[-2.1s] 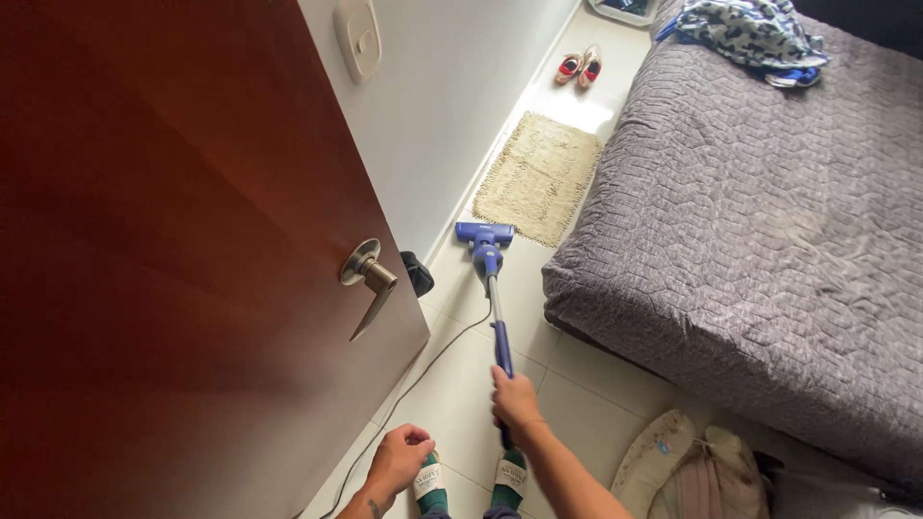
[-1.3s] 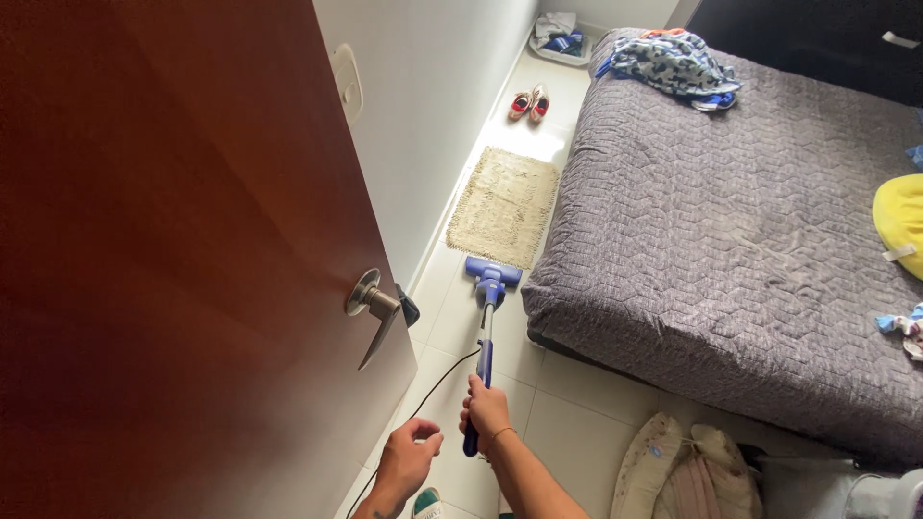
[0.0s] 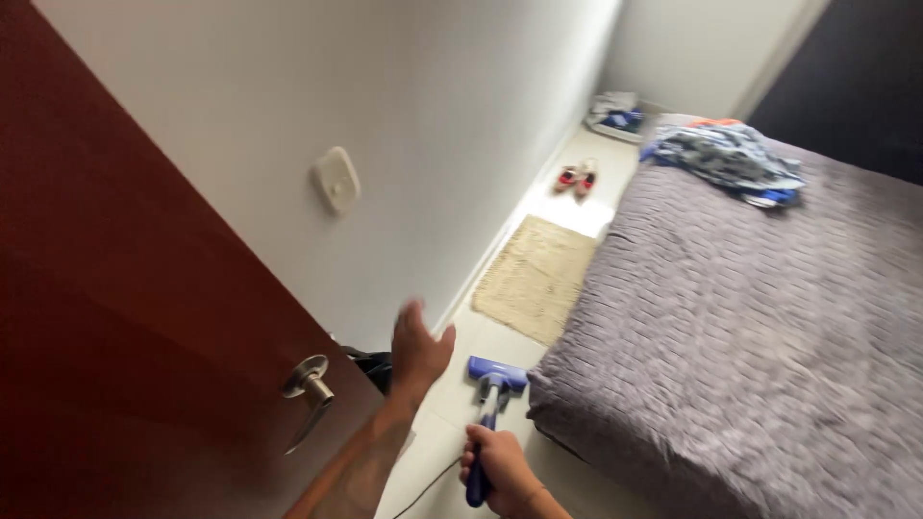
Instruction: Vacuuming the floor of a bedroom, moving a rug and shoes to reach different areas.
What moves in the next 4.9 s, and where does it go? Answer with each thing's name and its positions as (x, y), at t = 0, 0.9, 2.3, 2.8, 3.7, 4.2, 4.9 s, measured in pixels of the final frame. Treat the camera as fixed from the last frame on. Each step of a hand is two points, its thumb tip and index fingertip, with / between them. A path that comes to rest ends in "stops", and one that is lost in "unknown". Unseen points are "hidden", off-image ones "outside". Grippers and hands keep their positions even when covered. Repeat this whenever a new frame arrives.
blue stick vacuum cleaner: (493, 396) (513, 355) (493, 279) (476, 274) (460, 304) stops
beige shaggy rug: (535, 278) (535, 278) (535, 278) (535, 278) (545, 201) (552, 196) (573, 165)
left hand: (449, 328)/(419, 306) (456, 320)/(430, 292) (484, 238)/(473, 233) (456, 213)/(442, 216) (528, 280)/(526, 279) unknown
right hand: (471, 428)/(470, 442) (505, 418)/(506, 429) (489, 177)/(491, 200) (555, 238)/(557, 249) (548, 272)/(556, 277) (544, 255)/(548, 265) (582, 194)/(577, 194)

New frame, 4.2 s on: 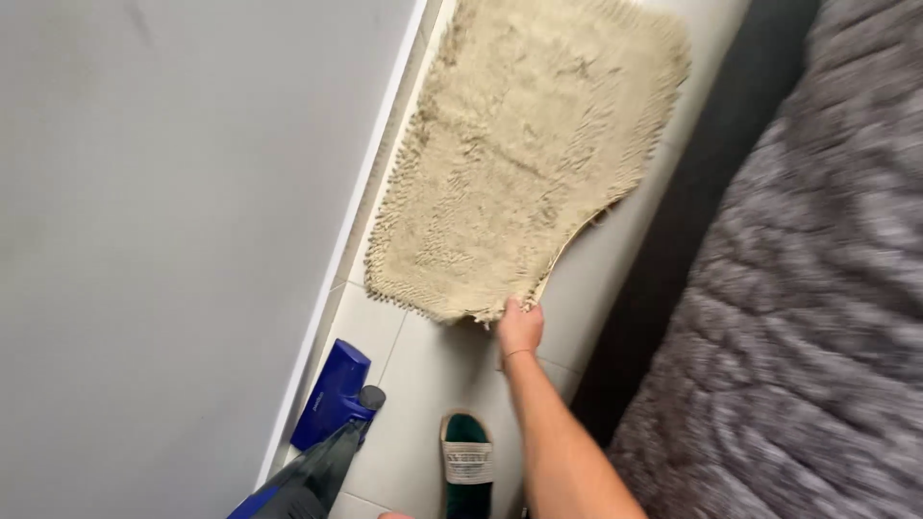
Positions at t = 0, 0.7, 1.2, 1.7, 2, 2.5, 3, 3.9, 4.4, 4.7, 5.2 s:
blue stick vacuum cleaner: (320, 464) (320, 464) (320, 464) (320, 464) (320, 464) (320, 464) (320, 464) hidden outside outside outside
beige shaggy rug: (519, 159) (492, 327) (501, 444) outside outside outside outside outside stops
right hand: (509, 297)/(519, 302) (610, 377)/(590, 361) outside unknown

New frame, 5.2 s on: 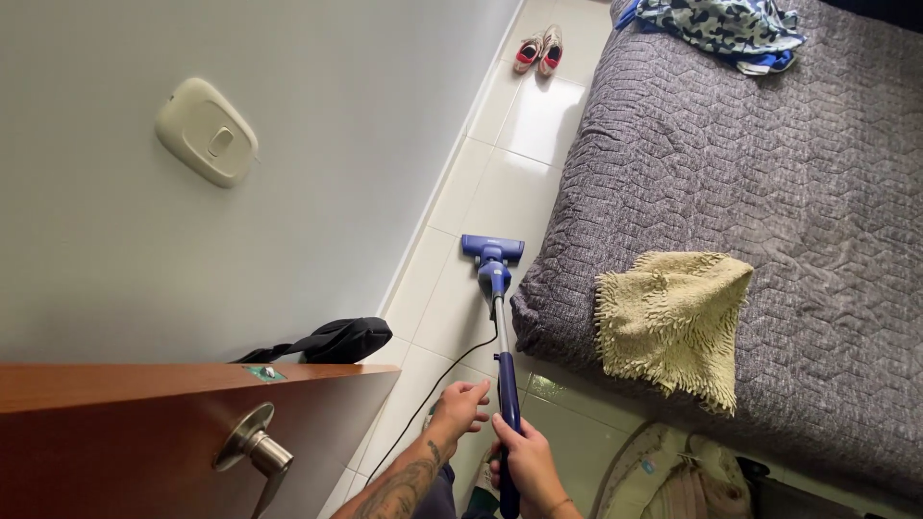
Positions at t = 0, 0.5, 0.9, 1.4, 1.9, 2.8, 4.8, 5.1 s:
blue stick vacuum cleaner: (495, 280) (505, 247) (483, 327) (475, 384) (457, 348) (458, 237) (505, 87) (510, 125)
left hand: (484, 382)/(483, 394) (464, 395)/(460, 403) (447, 403)/(446, 410) (441, 518)/(440, 514) outside/(414, 518) (411, 428)/(409, 420) unknown
right hand: (501, 417)/(495, 433) (521, 370)/(516, 386) (451, 473)/(448, 481) outside outside (411, 343)/(411, 353) (505, 119)/(508, 128) (512, 171)/(514, 179)

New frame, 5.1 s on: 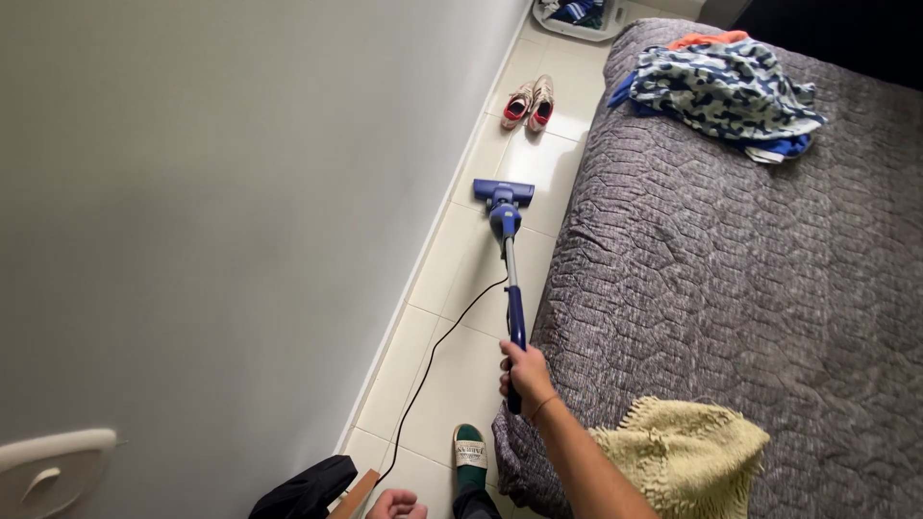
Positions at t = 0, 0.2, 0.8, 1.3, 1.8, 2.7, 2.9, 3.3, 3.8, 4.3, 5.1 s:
blue stick vacuum cleaner: (505, 225) (506, 268) outside outside (513, 345) (491, 293) (497, 285) (479, 447) outside outside outside
reddish-brown wooden door: (355, 496) (355, 496) (355, 496) (355, 496) (355, 496) (355, 496) (355, 496) (355, 496) (355, 496) (355, 496) outside
left hand: (424, 506)/(416, 497) (411, 497)/(405, 490) outside outside outside outside outside outside outside outside outside
right hand: (505, 344)/(506, 353) (499, 397)/(499, 406) outside outside (487, 458)/(482, 483) (497, 389)/(502, 404) (493, 382)/(498, 398) outside outside outside outside

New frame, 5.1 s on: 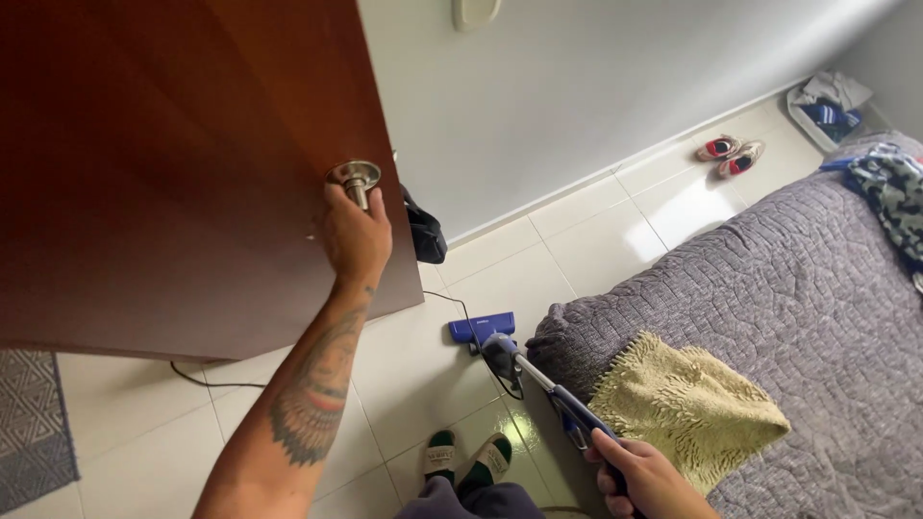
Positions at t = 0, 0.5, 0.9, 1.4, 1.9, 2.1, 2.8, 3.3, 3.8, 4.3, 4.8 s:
blue stick vacuum cleaner: (502, 353) (503, 322) (551, 294) (548, 352) (472, 323) (462, 329) (386, 312) (323, 308) (271, 323) (301, 300) (255, 257)
reddish-brown wooden door: (195, 173) (188, 174) (212, 226) (80, 418) (2, 485) outside stops
left hand: (375, 192)/(350, 198) (383, 200)/(355, 193) (378, 276)/(361, 284) (306, 450)/(251, 484) outside (368, 491)/(323, 501) (446, 383)/(423, 354) (412, 383)/(396, 369) (383, 386)/(368, 379) (365, 349)/(350, 344) (377, 314)/(363, 319)
right hand: (602, 432)/(592, 463) (602, 395)/(599, 416) (637, 374)/(639, 386) (661, 393)/(659, 400) (580, 401)/(580, 404) (538, 416)/(549, 426) (461, 392)/(476, 406) (398, 389)/(410, 401) (385, 373)/(404, 379) (445, 216)/(468, 213) (327, 160)/(348, 147)

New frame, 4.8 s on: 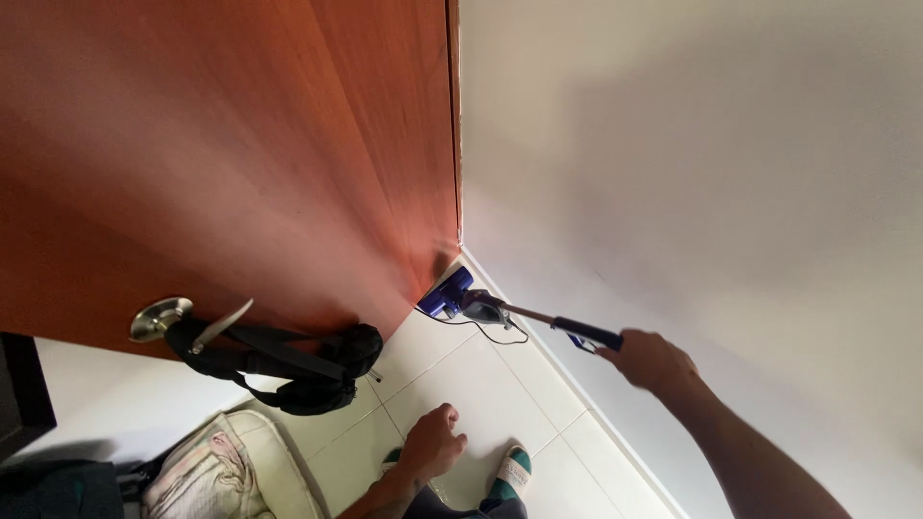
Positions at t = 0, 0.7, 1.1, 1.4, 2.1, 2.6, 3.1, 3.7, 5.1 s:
blue stick vacuum cleaner: (485, 307) (507, 335) (481, 302) (482, 284) (495, 337) (453, 445) (458, 490) (497, 489) outside
left hand: (462, 440)/(454, 421) (494, 440)/(484, 424) (492, 441)/(483, 422) (488, 446)/(478, 434) (471, 472)/(466, 457) (394, 510)/(395, 500) outside outside (496, 514)/(481, 513)
right hand: (602, 350)/(623, 364) (628, 409)/(657, 425) (574, 343)/(601, 356) (547, 277)/(575, 282) (609, 431)/(621, 448) outside outside outside outside

